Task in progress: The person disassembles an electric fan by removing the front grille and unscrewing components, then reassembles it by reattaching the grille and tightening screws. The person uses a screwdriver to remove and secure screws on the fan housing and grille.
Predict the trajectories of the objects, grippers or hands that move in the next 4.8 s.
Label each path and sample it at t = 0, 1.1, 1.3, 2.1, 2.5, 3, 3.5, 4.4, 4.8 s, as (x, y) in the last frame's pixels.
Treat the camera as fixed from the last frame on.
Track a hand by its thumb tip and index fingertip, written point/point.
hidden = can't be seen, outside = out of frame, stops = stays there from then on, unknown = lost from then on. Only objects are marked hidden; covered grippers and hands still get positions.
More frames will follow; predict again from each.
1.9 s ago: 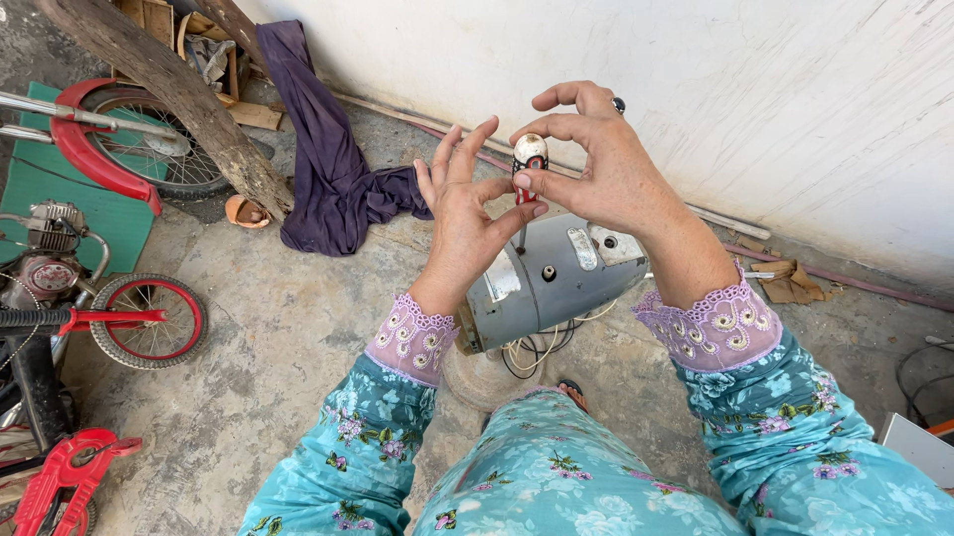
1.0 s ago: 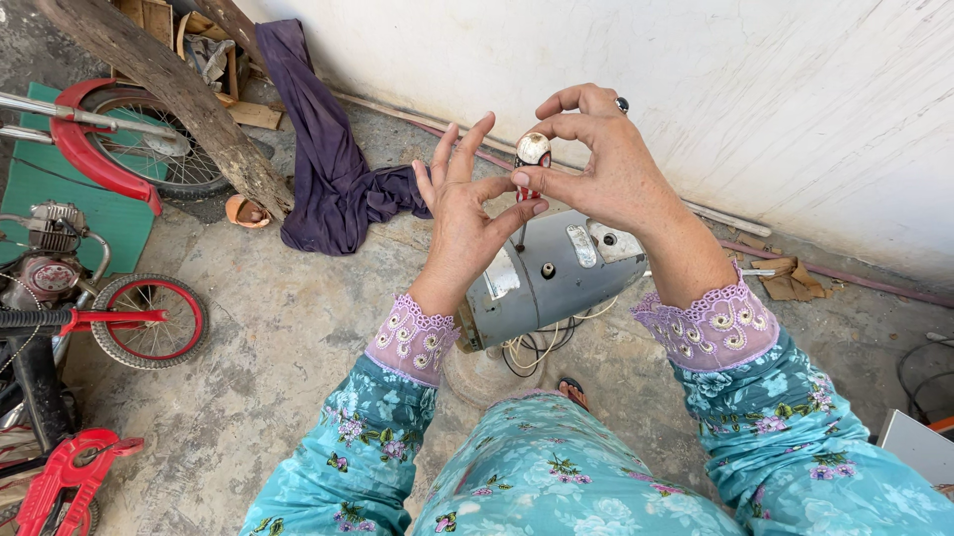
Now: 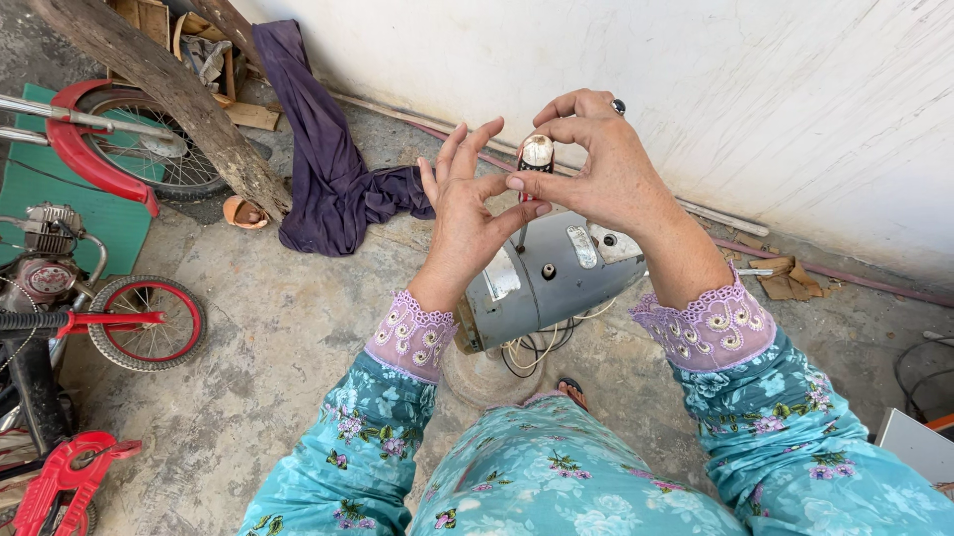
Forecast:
screwdriver with red, black and white handle: (532, 174) (535, 172) (534, 174) (533, 172) (531, 173) (521, 168) (503, 167) (512, 170) (519, 168)
left hand: (550, 215)/(536, 193) (548, 216)/(532, 194) (549, 215)/(531, 193) (543, 211)/(530, 196) (542, 211)/(528, 192) (537, 197)/(522, 181) (520, 195)/(501, 181) (527, 198)/(512, 179) (533, 195)/(518, 178)
right hand: (514, 190)/(528, 150) (517, 191)/(541, 161) (515, 191)/(537, 154) (512, 190)/(540, 146) (513, 192)/(536, 151) (533, 194)/(546, 137) (528, 254)/(532, 240) (536, 245)/(532, 224) (537, 240)/(535, 231)

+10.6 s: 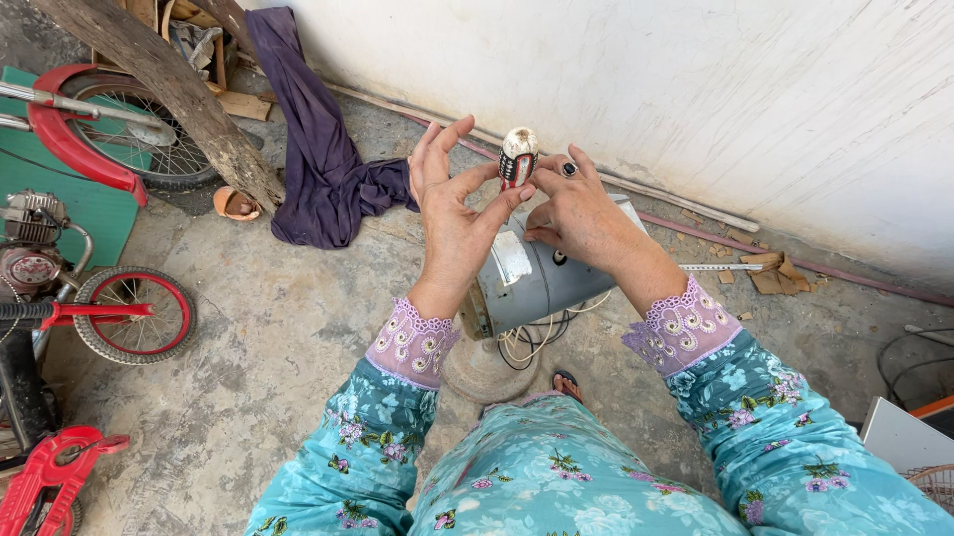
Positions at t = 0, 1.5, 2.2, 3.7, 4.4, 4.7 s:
screwdriver with red, black and white handle: (517, 167) (518, 165) (521, 164) (545, 164) stops
left hand: (530, 196)/(513, 173) (531, 195)/(514, 173) (532, 194)/(514, 170) (551, 196)/(545, 184) stops
right hand: (533, 242)/(535, 232) (536, 237)/(537, 227) (536, 241)/(532, 230) (542, 175)/(530, 131) (531, 179)/(540, 133) (530, 180)/(539, 132)

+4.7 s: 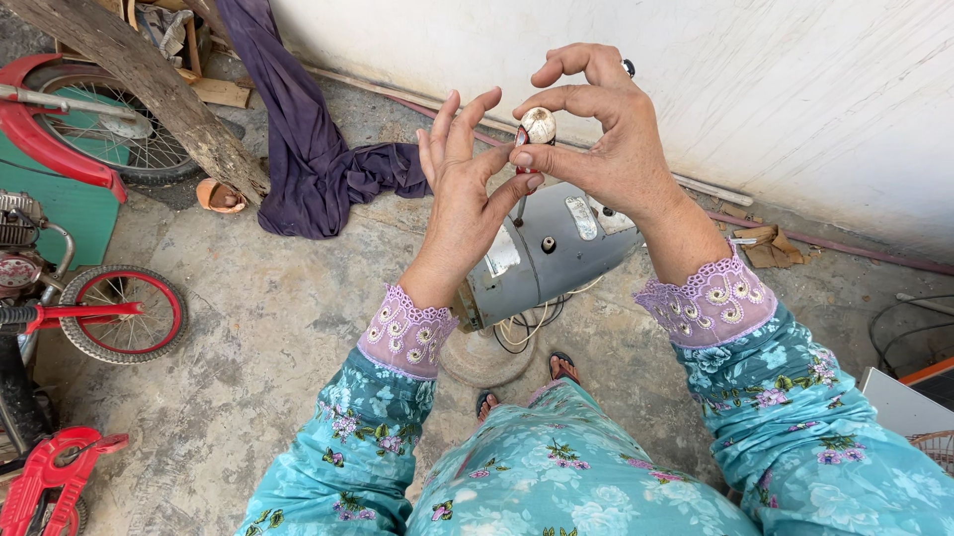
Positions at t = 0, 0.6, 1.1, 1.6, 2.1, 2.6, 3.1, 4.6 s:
screwdriver with red, black and white handle: (531, 147) (517, 139) (515, 139) (518, 141) (521, 143) (529, 140) (605, 148) outside
small screw: hidden hidden hidden (520, 225) (523, 224) (537, 213) (598, 208) outside
left hand: (541, 182)/(535, 161) (531, 170)/(525, 151) (527, 170)/(519, 148) (528, 170)/(522, 147) (529, 174)/(521, 153) (545, 173)/(534, 149) (613, 186)/(604, 156) outside
right hand: (515, 164)/(522, 113) (537, 233)/(533, 212) (533, 230)/(523, 221) (527, 231)/(529, 221) (533, 231)/(524, 216) (545, 224)/(536, 205) (601, 222)/(599, 202) outside

